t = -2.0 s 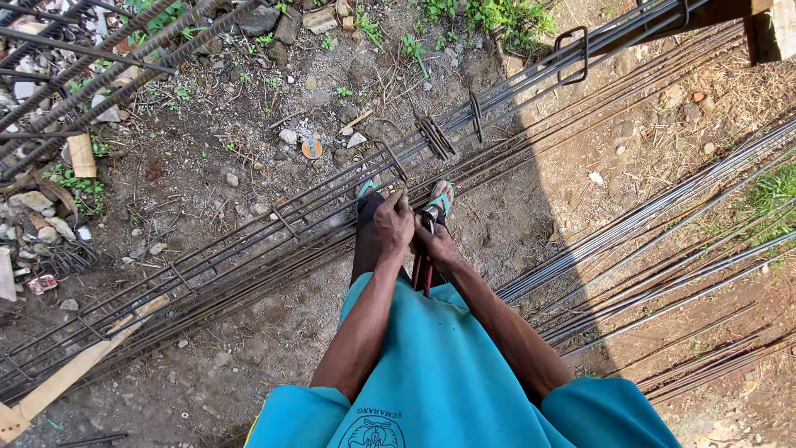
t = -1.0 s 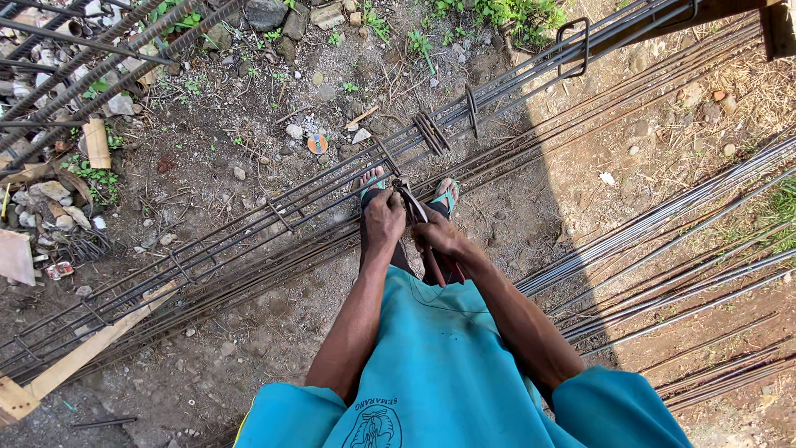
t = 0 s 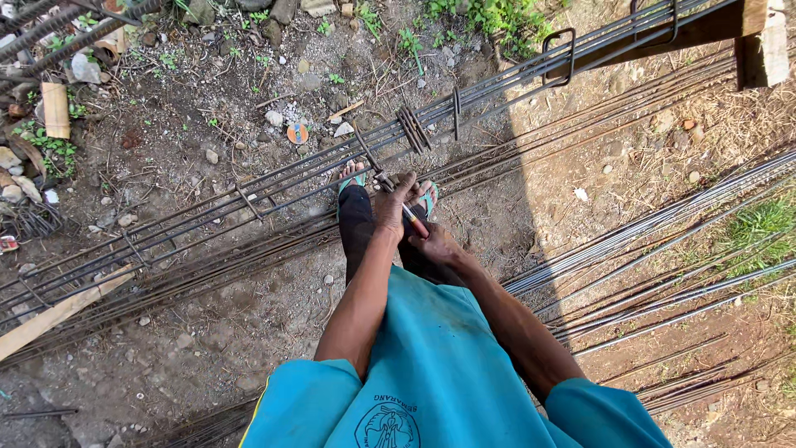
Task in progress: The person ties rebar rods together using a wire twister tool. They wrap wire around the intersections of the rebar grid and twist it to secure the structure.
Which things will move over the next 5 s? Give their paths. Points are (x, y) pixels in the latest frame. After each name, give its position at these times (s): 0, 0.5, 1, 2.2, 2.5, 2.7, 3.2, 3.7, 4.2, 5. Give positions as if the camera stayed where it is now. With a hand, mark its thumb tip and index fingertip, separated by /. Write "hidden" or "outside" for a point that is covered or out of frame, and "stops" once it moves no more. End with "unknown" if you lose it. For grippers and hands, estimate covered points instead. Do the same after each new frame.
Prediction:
red-handled wire twister pliers: (405, 209) (409, 217) (422, 207) (617, 172) (580, 72) (626, 49) (685, 40) (690, 27) (704, 17) (693, 90)
long thin rebar cage: (351, 158) (351, 158) (351, 158) (351, 158) (351, 158) (351, 158) (351, 158) (361, 136) (369, 135) (385, 169)
left hand: (415, 170)/(410, 181) (414, 171)/(417, 193) (431, 173)/(430, 189) (347, 168)/(364, 177) (366, 162)/(378, 161) (370, 160)/(380, 155) (326, 167)/(344, 177) (292, 164)/(316, 169) (290, 165)/(311, 171) (312, 186)/(331, 198)
right hand: (412, 241)/(418, 239) (410, 250)/(407, 243) (421, 250)/(429, 252) (620, 141)/(608, 153) (565, 80)/(568, 85) (613, 46)/(625, 52) outside/(687, 21) outside/(686, 4) outside (716, 49)/(703, 50)

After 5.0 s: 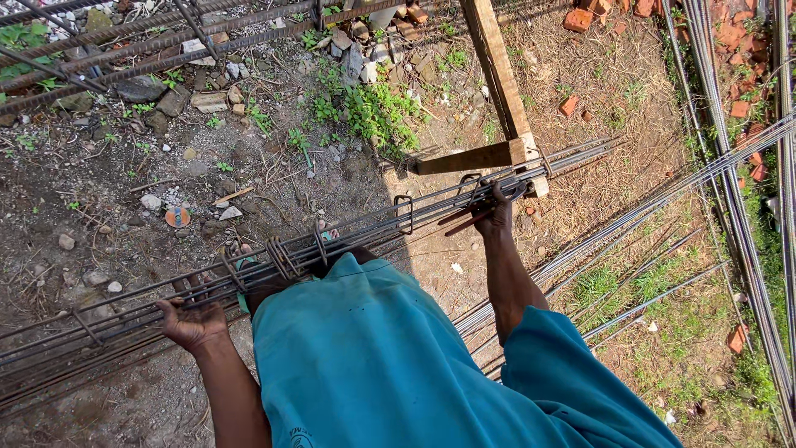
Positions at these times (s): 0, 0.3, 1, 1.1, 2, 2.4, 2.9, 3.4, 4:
red-handled wire twister pliers: (490, 205) (497, 210) (319, 266) (308, 266) (263, 285) (220, 280) (244, 272) (274, 314) (303, 324)
long thin rebar cage: (243, 270) (231, 275) (195, 292) (190, 289) (170, 297) (169, 299) (175, 296) (178, 299) (204, 290)
bunch of rectangular steel stirrups: (282, 259) (282, 259) (280, 261) (283, 256) (398, 214) stops
single rectangular steel stirrup: hidden hidden hidden hidden (211, 288) (209, 289) (219, 291) (225, 290) (250, 274)
left hand: (157, 292)/(180, 302) (163, 290)/(184, 297) (156, 306)/(184, 314) (142, 314)/(171, 320) (186, 263)/(209, 268) (199, 248)/(217, 252) (200, 249)/(215, 243) (215, 252)/(225, 257) (242, 248)/(242, 262)
right hand: (497, 179)/(491, 179) (502, 188)/(492, 198) (288, 261)/(295, 246) (268, 268)/(285, 255) (255, 285)/(242, 276) (210, 287)/(198, 266) (228, 276)/(232, 280) (252, 323)/(247, 307) (300, 328)/(294, 320)

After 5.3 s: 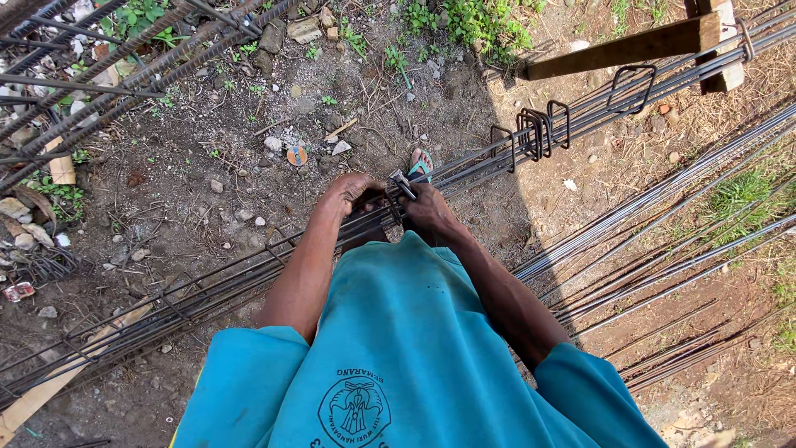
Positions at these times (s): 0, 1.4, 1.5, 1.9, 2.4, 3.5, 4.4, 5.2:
red-handled wire twister pliers: (408, 192) (405, 208) (405, 207) (413, 216) (417, 214) (398, 202) (399, 171) (398, 170)
thin tie wire: (371, 189) (375, 170) (376, 168) (378, 165) (384, 162) (375, 175) stops
right hand: (402, 201)/(401, 201) (392, 190)/(396, 199) (392, 191)/(395, 198) (389, 190)/(390, 197) (392, 197)/(391, 202) (397, 209)/(394, 201) (393, 188)/(401, 192) (406, 182)/(407, 181)

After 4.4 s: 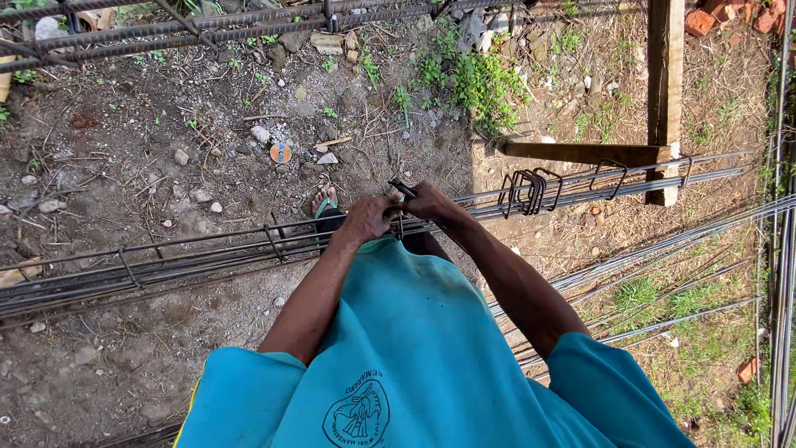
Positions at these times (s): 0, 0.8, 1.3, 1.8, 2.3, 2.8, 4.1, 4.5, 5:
red-handled wire twister pliers: (410, 194) (411, 193) (428, 155) (433, 236) (465, 206) (444, 172) (450, 177) (458, 192) (449, 167)
thin tie wire: (391, 199) (387, 194) (371, 174) (372, 171) (389, 174) (394, 179) (401, 179) (420, 182) (426, 171)
left hand: (396, 212)/(399, 205) (396, 210)/(396, 202) (403, 204)/(399, 198) (400, 194)/(398, 193) (396, 183)/(398, 188) (399, 183)/(398, 182) (405, 186)/(405, 182) (432, 195)/(425, 182) (435, 190)/(425, 179)
right hand: (401, 208)/(407, 213) (416, 206)/(415, 205) (399, 179)/(393, 177) (386, 224)/(382, 203) (486, 220)/(465, 209) (454, 187)/(443, 178) (452, 189)/(452, 186) (444, 213)/(458, 195) (449, 175)/(441, 155)

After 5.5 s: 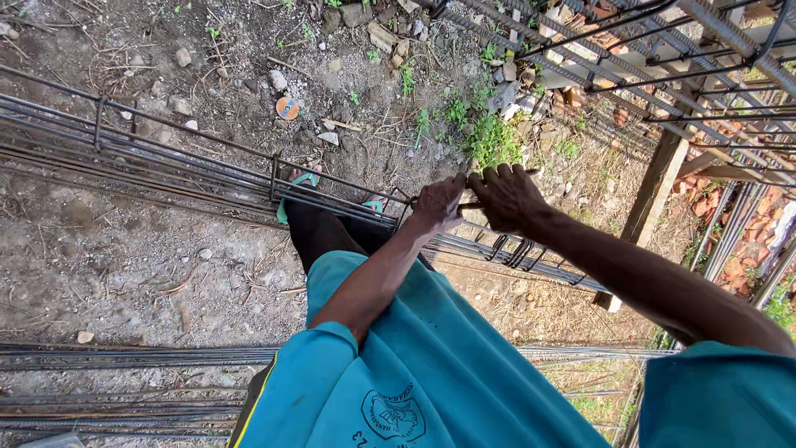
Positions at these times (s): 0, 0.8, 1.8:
red-handled wire twister pliers: (479, 195) (473, 205) (428, 304)
thin tie wire: (458, 182) (459, 181) (417, 280)
left hand: (457, 214)/(462, 188) (453, 211)/(457, 194) (415, 282)/(405, 287)
right hand: (484, 221)/(476, 185) (486, 220)/(480, 202) (437, 317)/(443, 303)

